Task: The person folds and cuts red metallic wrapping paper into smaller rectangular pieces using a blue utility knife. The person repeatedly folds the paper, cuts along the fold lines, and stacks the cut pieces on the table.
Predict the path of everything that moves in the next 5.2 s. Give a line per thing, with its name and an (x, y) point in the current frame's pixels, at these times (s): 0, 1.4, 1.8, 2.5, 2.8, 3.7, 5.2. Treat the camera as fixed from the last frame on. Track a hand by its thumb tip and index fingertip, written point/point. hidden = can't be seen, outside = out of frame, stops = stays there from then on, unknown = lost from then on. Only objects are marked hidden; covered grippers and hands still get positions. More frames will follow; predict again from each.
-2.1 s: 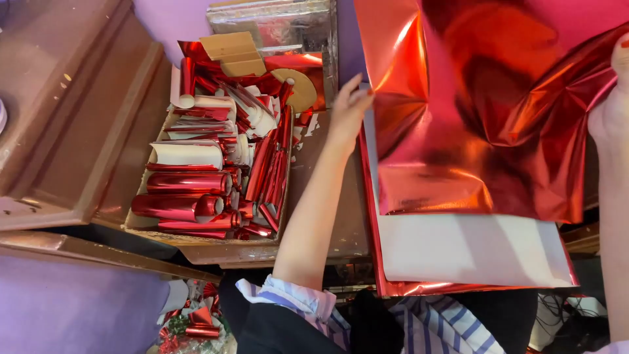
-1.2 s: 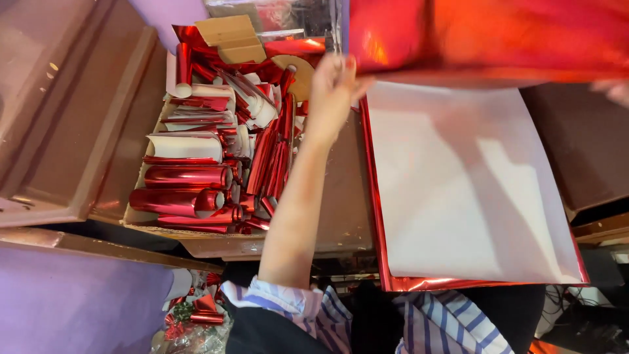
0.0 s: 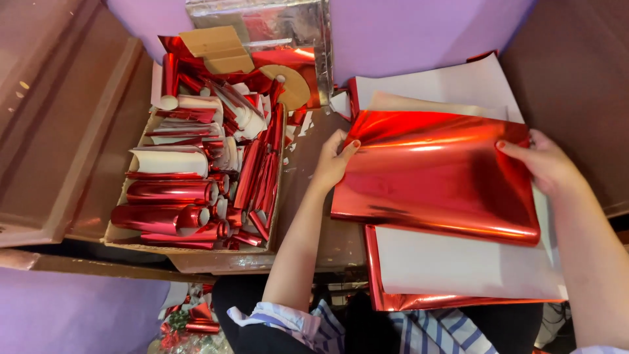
red metallic wrapping paper sheet: (437, 175) (454, 225) (451, 227) (450, 232) (450, 239) (451, 244) (446, 176)
left hand: (358, 139)/(349, 149) (350, 170)/(360, 154) (349, 169)/(357, 158) (394, 173)/(414, 158) (408, 176)/(431, 164) (405, 182)/(429, 172) (378, 155)/(386, 147)
right hand: (500, 144)/(509, 131) (539, 162)/(534, 154) (533, 165)/(525, 153) (518, 167)/(515, 164) (517, 170)/(518, 171) (514, 169)/(506, 171) (503, 212)/(492, 205)

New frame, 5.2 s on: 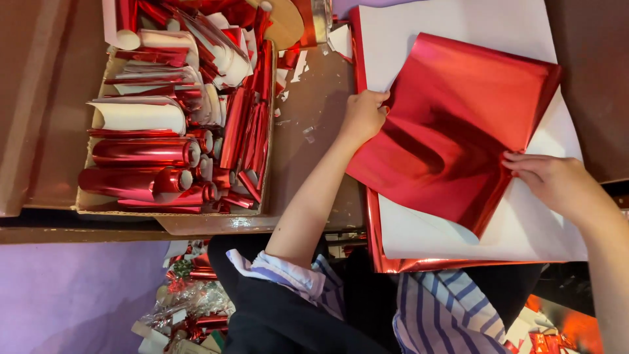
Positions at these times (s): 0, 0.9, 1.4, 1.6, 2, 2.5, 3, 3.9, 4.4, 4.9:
red metallic wrapping paper sheet: (457, 133) (455, 129) (456, 138) (458, 140) (452, 136) (448, 138) (440, 135) (405, 142) (409, 144) (411, 143)
left hand: (382, 107)/(391, 97) (383, 109)/(387, 94) (384, 109)/(387, 94) (383, 109)/(388, 93) (470, 166)/(476, 139) (477, 171)/(483, 140) (478, 170)/(484, 140) (471, 178)/(464, 138) stops
right hand: (516, 173)/(504, 165) (507, 183)/(516, 165) (471, 253)/(512, 165) (467, 256)/(502, 167) (452, 256)/(487, 170) (487, 216)/(513, 154) (490, 151)/(543, 101) (558, 171)/(571, 155) (564, 148)/(565, 142) (546, 129)/(550, 103)

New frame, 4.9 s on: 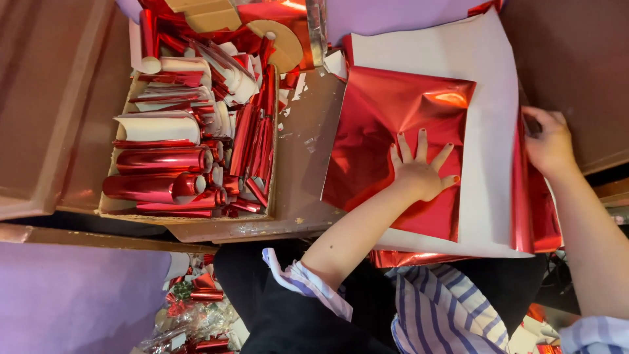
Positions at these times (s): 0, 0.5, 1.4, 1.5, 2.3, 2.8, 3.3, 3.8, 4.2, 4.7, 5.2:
red metallic wrapping paper sheet: (401, 148) (400, 148) (403, 141) (402, 141) (385, 123) stops
blue utility knife: hidden (515, 88) (549, 82) (538, 103) (473, 247) (474, 247) (473, 236) (477, 232) (477, 230) (474, 211) (466, 175)
left hand: (458, 175)/(449, 143) (460, 177)/(449, 143) (456, 167)/(451, 139) (456, 162)/(451, 135) (454, 148)/(436, 121) (456, 149)/(439, 123) (452, 166)/(444, 139) stops
right hand: (519, 131)/(520, 108) (517, 95)/(517, 87) (555, 110)/(560, 112) (553, 135)/(545, 135) (485, 278)/(488, 253) (482, 276)/(485, 255) (478, 261)/(481, 238) (487, 259)/(488, 236) (487, 258)/(488, 235) (491, 239)/(490, 216) (474, 196)/(474, 177)

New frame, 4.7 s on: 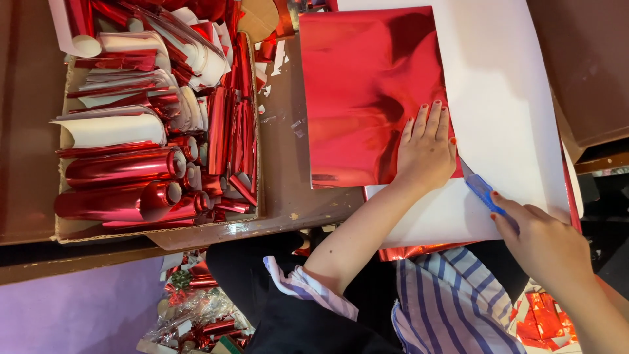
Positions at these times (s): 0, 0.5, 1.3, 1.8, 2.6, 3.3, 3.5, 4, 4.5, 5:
red metallic wrapping paper sheet: (375, 98) (378, 97) (379, 114) (378, 114) (381, 119) (382, 120) (383, 118) (381, 119) (382, 120) (387, 122)
blue utility knife: (482, 191) (473, 152) (473, 165) (467, 138) (470, 136) (472, 145) (468, 128) (459, 94) (450, 58) (484, 57)
left hand: (452, 140)/(443, 109) (453, 140)/(442, 112) (444, 112)/(441, 81) (443, 109)/(438, 79) (440, 87)/(435, 57) (438, 83)/(432, 54) (438, 83)/(432, 54) (438, 83)/(431, 55) (438, 83)/(432, 55) (443, 89)/(427, 69)
right hand: (500, 221)/(499, 196) (482, 175)/(481, 154) (471, 186)/(477, 171) (473, 161)/(474, 147) (472, 157)/(472, 144) (469, 165)/(473, 148) (469, 149)/(473, 134) (466, 115)/(465, 105) (454, 76)/(456, 67) (466, 79)/(488, 52)

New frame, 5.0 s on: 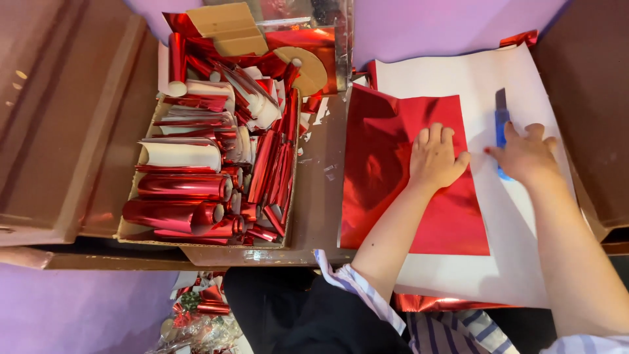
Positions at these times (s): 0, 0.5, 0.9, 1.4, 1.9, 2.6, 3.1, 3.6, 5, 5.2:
red metallic wrapping paper sheet: (411, 175) (405, 176) (440, 159) (501, 98) (497, 193) (458, 243) (453, 211) (449, 231) (469, 209) (465, 214)
left hand: (465, 152)/(451, 133) (360, 151)/(333, 125) (378, 134)/(375, 133) (419, 95)/(420, 96) (400, 228)/(402, 213) (407, 208)/(401, 186) (406, 198)/(405, 173) (392, 163)/(393, 160) (404, 174)/(419, 158) (397, 178)/(409, 165)
right hand: (487, 146)/(509, 125) (443, 208)/(473, 170) (492, 172)/(508, 154) (560, 119)/(583, 106) (544, 217)/(543, 193) (513, 271)/(494, 248) (496, 301)/(490, 285) (477, 217)/(486, 217) (532, 182)/(534, 179) (526, 185)/(529, 197)

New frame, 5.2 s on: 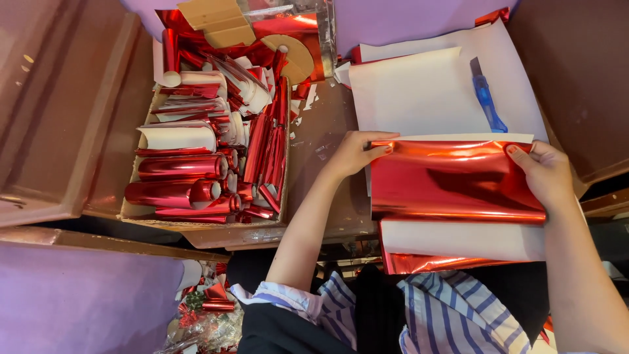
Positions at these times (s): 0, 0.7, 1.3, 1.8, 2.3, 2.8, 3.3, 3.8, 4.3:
red metallic wrapping paper sheet: (455, 179) (456, 203) (459, 206) (459, 211) (461, 212) (461, 210) (452, 139) (439, 138) (432, 151)
left hand: (388, 148)/(398, 135) (420, 171)/(443, 155) (422, 171)/(447, 163) (426, 176)/(448, 167) (425, 176)/(450, 168) (427, 174)/(445, 169) (399, 139)/(408, 122) (391, 146)/(393, 126) (388, 151)/(393, 135)
right hand: (511, 148)/(514, 159) (502, 163)/(525, 179) (507, 160)/(518, 170) (508, 163)/(508, 163) (506, 166)/(506, 160) (506, 165)/(509, 160) (547, 148)/(538, 133) (498, 164)/(522, 148) (465, 170)/(462, 165)

